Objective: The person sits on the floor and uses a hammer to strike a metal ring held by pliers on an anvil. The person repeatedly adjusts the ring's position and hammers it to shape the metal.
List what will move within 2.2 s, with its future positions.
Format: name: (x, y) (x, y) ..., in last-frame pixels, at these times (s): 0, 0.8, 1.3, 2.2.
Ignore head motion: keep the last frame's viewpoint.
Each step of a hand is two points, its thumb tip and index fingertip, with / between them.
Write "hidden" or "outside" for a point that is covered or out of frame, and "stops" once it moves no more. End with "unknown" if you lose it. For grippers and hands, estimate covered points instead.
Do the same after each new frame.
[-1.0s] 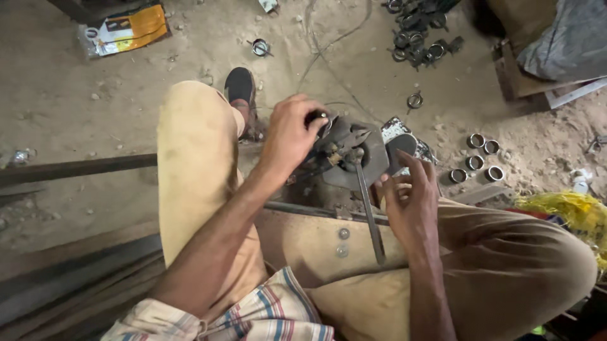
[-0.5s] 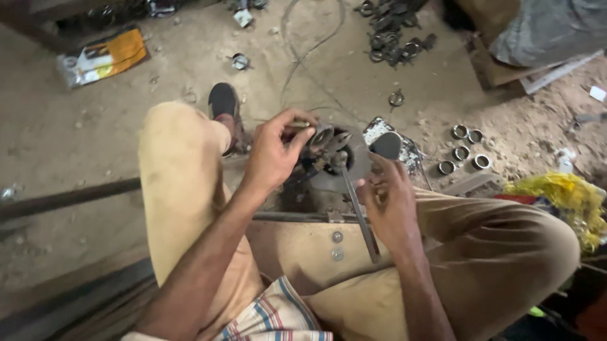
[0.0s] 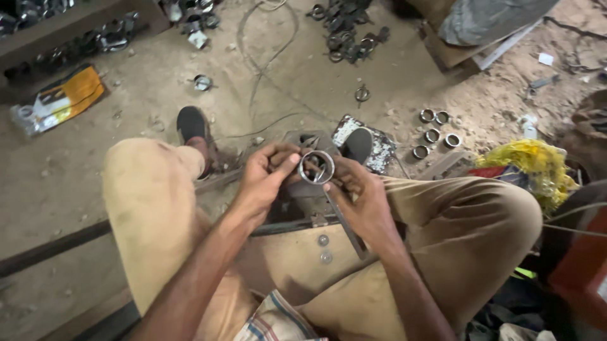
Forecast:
shiny metal ring: (317, 168) (319, 186) (332, 182) (321, 172)
left hand: (295, 158)/(299, 151) (306, 156)/(321, 153) (327, 177)/(330, 162) (306, 167)/(327, 152)
right hand: (326, 187)/(330, 161) (334, 189)/(336, 176) (344, 179)/(349, 170) (333, 183)/(335, 175)

